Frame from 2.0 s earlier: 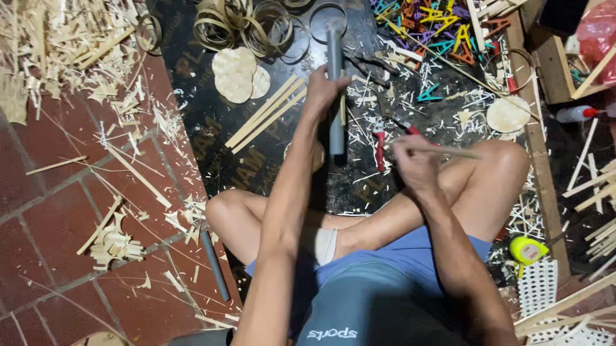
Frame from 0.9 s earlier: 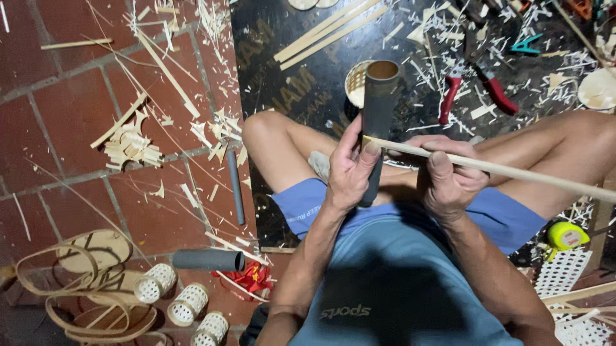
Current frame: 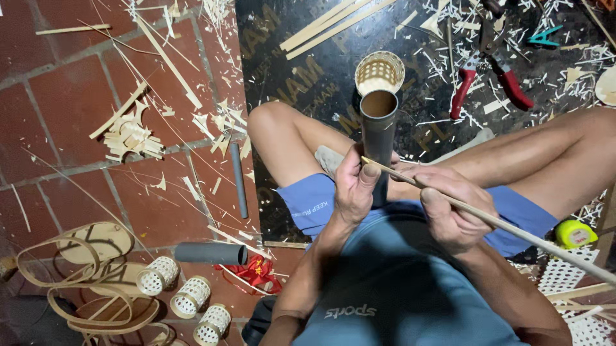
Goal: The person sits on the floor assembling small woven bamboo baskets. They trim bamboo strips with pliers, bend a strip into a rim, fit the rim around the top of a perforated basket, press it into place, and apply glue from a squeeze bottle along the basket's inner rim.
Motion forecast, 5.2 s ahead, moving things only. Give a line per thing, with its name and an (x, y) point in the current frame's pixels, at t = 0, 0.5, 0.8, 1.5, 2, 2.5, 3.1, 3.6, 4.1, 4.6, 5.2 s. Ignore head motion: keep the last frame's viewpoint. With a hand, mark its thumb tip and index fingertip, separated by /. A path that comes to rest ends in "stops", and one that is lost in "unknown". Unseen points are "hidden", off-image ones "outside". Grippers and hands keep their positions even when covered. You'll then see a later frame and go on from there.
grey plastic pipe: (377, 144) (384, 152) (370, 159) (437, 225) (388, 160) (350, 184) (419, 151) (427, 191) (393, 152) (215, 103) (222, 143)
flat bamboo strip: (491, 220) (486, 223) (472, 236) (370, 148) (448, 178) (400, 165) (420, 148) (426, 190) (391, 152) (420, 119) (376, 131)
left hand: (373, 170)/(384, 147) (376, 175)/(389, 155) (360, 175)/(381, 166) (400, 234)/(409, 211) (376, 177)/(394, 152) (394, 182)/(395, 166) (415, 173)/(402, 134) (410, 204)/(422, 195) (382, 173)/(385, 155) (225, 121)/(212, 114) (317, 144)/(321, 131)
right hand: (430, 187)/(424, 177) (426, 192)/(419, 183) (426, 210)/(423, 194) (357, 138)/(351, 142) (493, 190)/(468, 181) (410, 185)/(425, 171) (438, 159)/(447, 154) (448, 196)/(443, 155) (417, 157)/(418, 123) (410, 163)/(407, 159) (370, 160)/(370, 155)

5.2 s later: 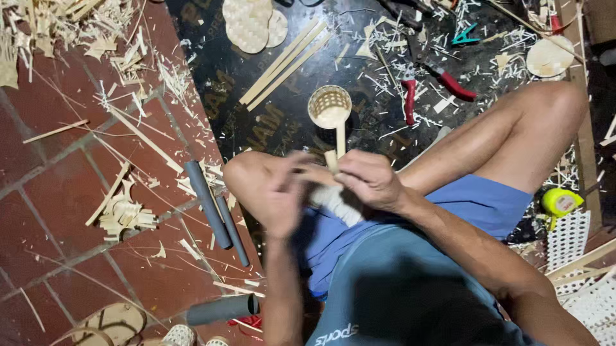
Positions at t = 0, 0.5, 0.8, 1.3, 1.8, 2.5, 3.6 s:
flat bamboo strip: (338, 149) (332, 167) (324, 159) (316, 159) (313, 163) (321, 164) (310, 164)
dark-handled cutters: (402, 12) (395, 1) outside (372, 166) (351, 173) (350, 186) (394, 142)
left hand: (290, 174)/(290, 162) (323, 183)/(327, 176) (327, 173)/(329, 164) (335, 174)/(338, 170) (336, 178)/(339, 175) (336, 190)/(339, 189) (306, 173)/(313, 157)

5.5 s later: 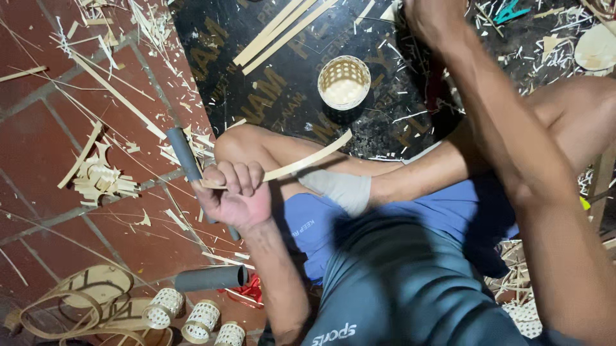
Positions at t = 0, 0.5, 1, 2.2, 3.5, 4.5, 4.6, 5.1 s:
flat bamboo strip: (284, 171) (399, 154) (465, 142) (480, 136) (378, 170) (385, 157) (383, 157) (376, 156)
small perforated bamboo basket: (344, 83) (344, 83) (344, 83) (362, 111) (371, 137) (374, 127) (373, 127) (370, 130)
left hand: (194, 184)/(220, 188) (300, 116)/(311, 111) (324, 82)/(320, 81) (341, 99)/(338, 94) (371, 178)/(374, 168) (378, 148)/(381, 143) (378, 143)/(382, 137) (373, 149)/(369, 149)
right hand: (404, 8)/(411, 5) (496, 147)/(489, 151) (528, 158)/(519, 153) (587, 156)/(565, 156) (394, 171)/(385, 159) (398, 163)/(387, 151) stops

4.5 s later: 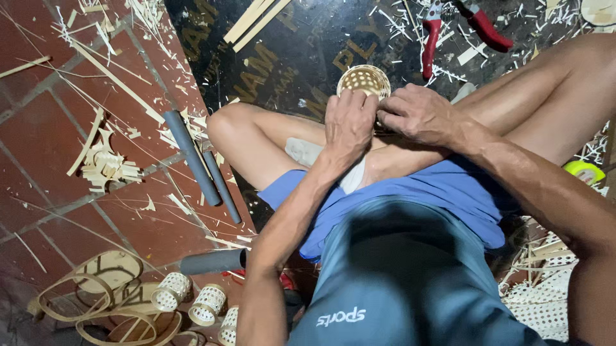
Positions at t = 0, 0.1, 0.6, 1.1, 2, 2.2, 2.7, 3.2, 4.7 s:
flat bamboo strip: (377, 120) (376, 120) (367, 120) (354, 120) (352, 124) (356, 122) (358, 125) (357, 125) (364, 129)
small perforated bamboo basket: (364, 87) (362, 87) (359, 91) (352, 93) (349, 100) (354, 101) (355, 103) (356, 107) (362, 105)
left hand: (369, 111)/(372, 105) (370, 105)/(373, 99) (365, 113)/(361, 114) (349, 126)/(350, 118) (337, 102)/(333, 88) (341, 96)/(329, 87) (332, 96)/(333, 93) (340, 87)/(339, 84) (343, 92)/(340, 89)
right hand: (391, 126)/(379, 114) (391, 126)/(379, 115) (388, 125)/(378, 115) (371, 122)/(364, 109) (360, 81)/(366, 71) (355, 78)/(356, 71) (362, 83)/(363, 80) (361, 89)/(363, 82) (374, 97)/(381, 90)

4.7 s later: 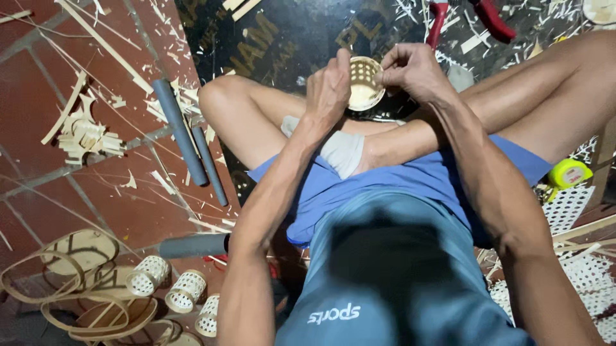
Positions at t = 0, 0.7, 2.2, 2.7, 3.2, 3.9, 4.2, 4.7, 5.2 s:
flat bamboo strip: (363, 109) (364, 108) (318, 117) (316, 109) (312, 103) (310, 107) (334, 172) (336, 157) (336, 161)
small perforated bamboo basket: (363, 84) (364, 83) (322, 127) (317, 126) (315, 125) (314, 133) (329, 152) (326, 107) (320, 126)
left hand: (344, 68)/(342, 64) (348, 91)/(340, 79) (323, 166)/(327, 160) (315, 162)/(323, 150) (316, 161)/(317, 154) (312, 178)/(317, 158) (329, 187)/(329, 166) (321, 175)/(315, 154) (323, 172)/(313, 158)
right hand: (376, 75)/(383, 69) (384, 88)/(390, 83) (357, 164)/(343, 153) (345, 160)/(340, 152) (339, 163)/(334, 152) (341, 165)/(333, 154) (357, 176)/(343, 165) (358, 158)/(351, 138) (354, 167)/(376, 150)

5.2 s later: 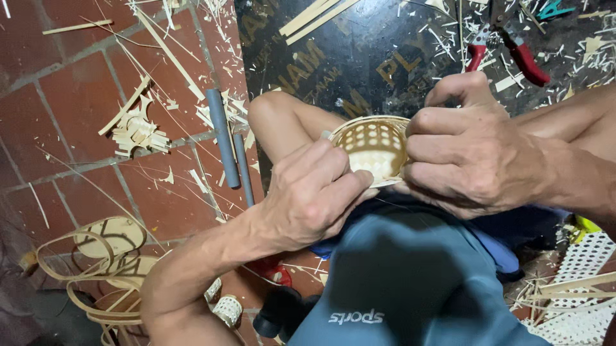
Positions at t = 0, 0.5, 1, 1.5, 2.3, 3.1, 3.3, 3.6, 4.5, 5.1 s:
flat bamboo strip: (385, 183) (380, 178) (375, 158) (379, 149) (377, 171) (395, 203) (395, 207) (367, 114) (381, 119) (392, 132)
small perforated bamboo basket: (373, 151) (367, 154) (364, 137) (367, 131) (365, 138) (391, 164) (391, 167) (362, 123) (378, 102) (384, 105)
left hand: (371, 191)/(365, 177) (367, 183)/(358, 173) (368, 162)/(361, 155) (372, 154)/(365, 147) (369, 172)/(371, 159) (368, 204)/(380, 187) (365, 205)/(379, 188) (351, 195)/(359, 170) (381, 124)/(374, 121) (383, 141)/(385, 135)
right hand: (400, 190)/(422, 177) (392, 186)/(424, 175) (394, 161)/(416, 151) (392, 157)/(422, 147) (409, 172)/(396, 158) (431, 212)/(440, 202) (421, 207)/(429, 197) (443, 153)/(433, 129) (391, 121)/(391, 115) (402, 123)/(404, 102)

